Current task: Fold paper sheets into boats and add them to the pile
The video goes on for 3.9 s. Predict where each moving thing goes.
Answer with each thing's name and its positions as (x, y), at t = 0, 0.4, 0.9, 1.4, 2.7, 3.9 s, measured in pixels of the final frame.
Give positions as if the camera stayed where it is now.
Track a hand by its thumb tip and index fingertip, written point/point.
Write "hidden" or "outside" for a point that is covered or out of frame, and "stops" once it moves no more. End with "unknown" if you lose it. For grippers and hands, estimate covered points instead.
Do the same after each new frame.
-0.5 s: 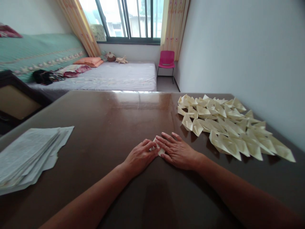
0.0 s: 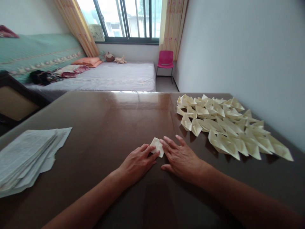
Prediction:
left hand: (155, 161)/(161, 153) (154, 155)/(157, 151) (156, 152)/(158, 140) (155, 154)/(157, 143) (151, 150)/(157, 143) (150, 149)/(155, 144)
right hand: (161, 168)/(160, 147) (159, 174)/(159, 153) (161, 161)/(160, 151) (165, 155)/(161, 147) (162, 147)/(157, 142) (157, 149)/(155, 146)

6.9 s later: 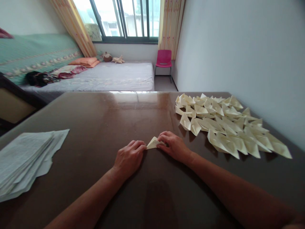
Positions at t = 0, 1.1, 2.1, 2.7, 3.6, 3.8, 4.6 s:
cream folded paper boat: (153, 143) (152, 144) (152, 149) stops
left hand: (143, 150)/(147, 150) (149, 146)/(151, 139) (151, 149)/(155, 145) (150, 151)/(152, 145) (150, 156)/(155, 154) (151, 158)/(157, 153) (153, 162)/(158, 153)
right hand: (159, 146)/(159, 143) (155, 142)/(158, 146) (154, 154)/(148, 141) (158, 152)/(150, 137) (163, 152)/(157, 153) (161, 150)/(155, 150) (159, 152)/(151, 143)

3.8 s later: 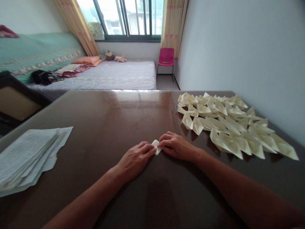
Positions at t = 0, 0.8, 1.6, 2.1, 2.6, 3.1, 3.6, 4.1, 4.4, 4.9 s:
cream folded paper boat: (156, 147) (155, 146) (155, 146) (157, 146) (153, 148) (152, 151) (153, 153) (155, 155) (154, 155) (156, 147)
left hand: (153, 156)/(159, 152) (155, 160)/(159, 151) (154, 162)/(159, 153) (154, 158)/(158, 156) (154, 153)/(152, 144) (149, 147)/(151, 145) (151, 150)/(152, 151) (153, 151)/(153, 152) (153, 152)/(152, 153) (144, 139)/(144, 139)
right hand: (163, 149)/(157, 148) (161, 150)/(153, 141) (163, 153)/(157, 146) (158, 149)/(156, 141) (157, 149)/(155, 140) (154, 147)/(154, 146) (157, 149)/(158, 152) (159, 151)/(160, 153) (158, 152)/(160, 155) (161, 145)/(162, 148)

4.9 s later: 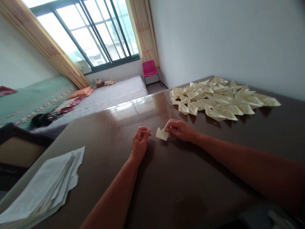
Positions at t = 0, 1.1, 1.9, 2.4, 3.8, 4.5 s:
cream folded paper boat: (162, 134) (163, 137) (160, 133) (161, 134) (158, 130) (159, 132)
left hand: (150, 130)/(150, 132) (160, 135)/(161, 136) (157, 136)/(158, 134) (159, 139)/(159, 134) (157, 135)/(153, 138) (159, 134)/(155, 137)
right hand: (165, 130)/(167, 133) (165, 132)/(166, 135) (165, 130)/(165, 131) (163, 132)/(163, 132) (164, 126)/(165, 127) (162, 133)/(161, 131)

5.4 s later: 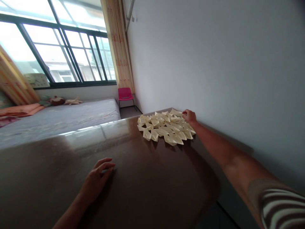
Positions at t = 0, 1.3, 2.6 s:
cream folded paper boat: (179, 114) (123, 166) hidden
left hand: (114, 168)/(115, 167) (119, 171)/(121, 172) (118, 171)/(122, 167)
right hand: (183, 115)/(182, 115) (128, 166)/(128, 166) unknown

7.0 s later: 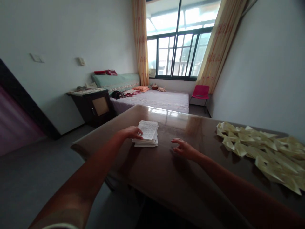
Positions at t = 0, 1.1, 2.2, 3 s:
printed white paper sheet: (148, 129) (148, 128) (188, 137) (187, 136)
left hand: (142, 139)/(142, 135) (143, 132)/(142, 133) (186, 148)/(186, 144) (181, 137)/(183, 136)
right hand: (174, 149)/(171, 143) (182, 152)/(178, 152) (197, 142)/(192, 142) (195, 138)/(192, 138)

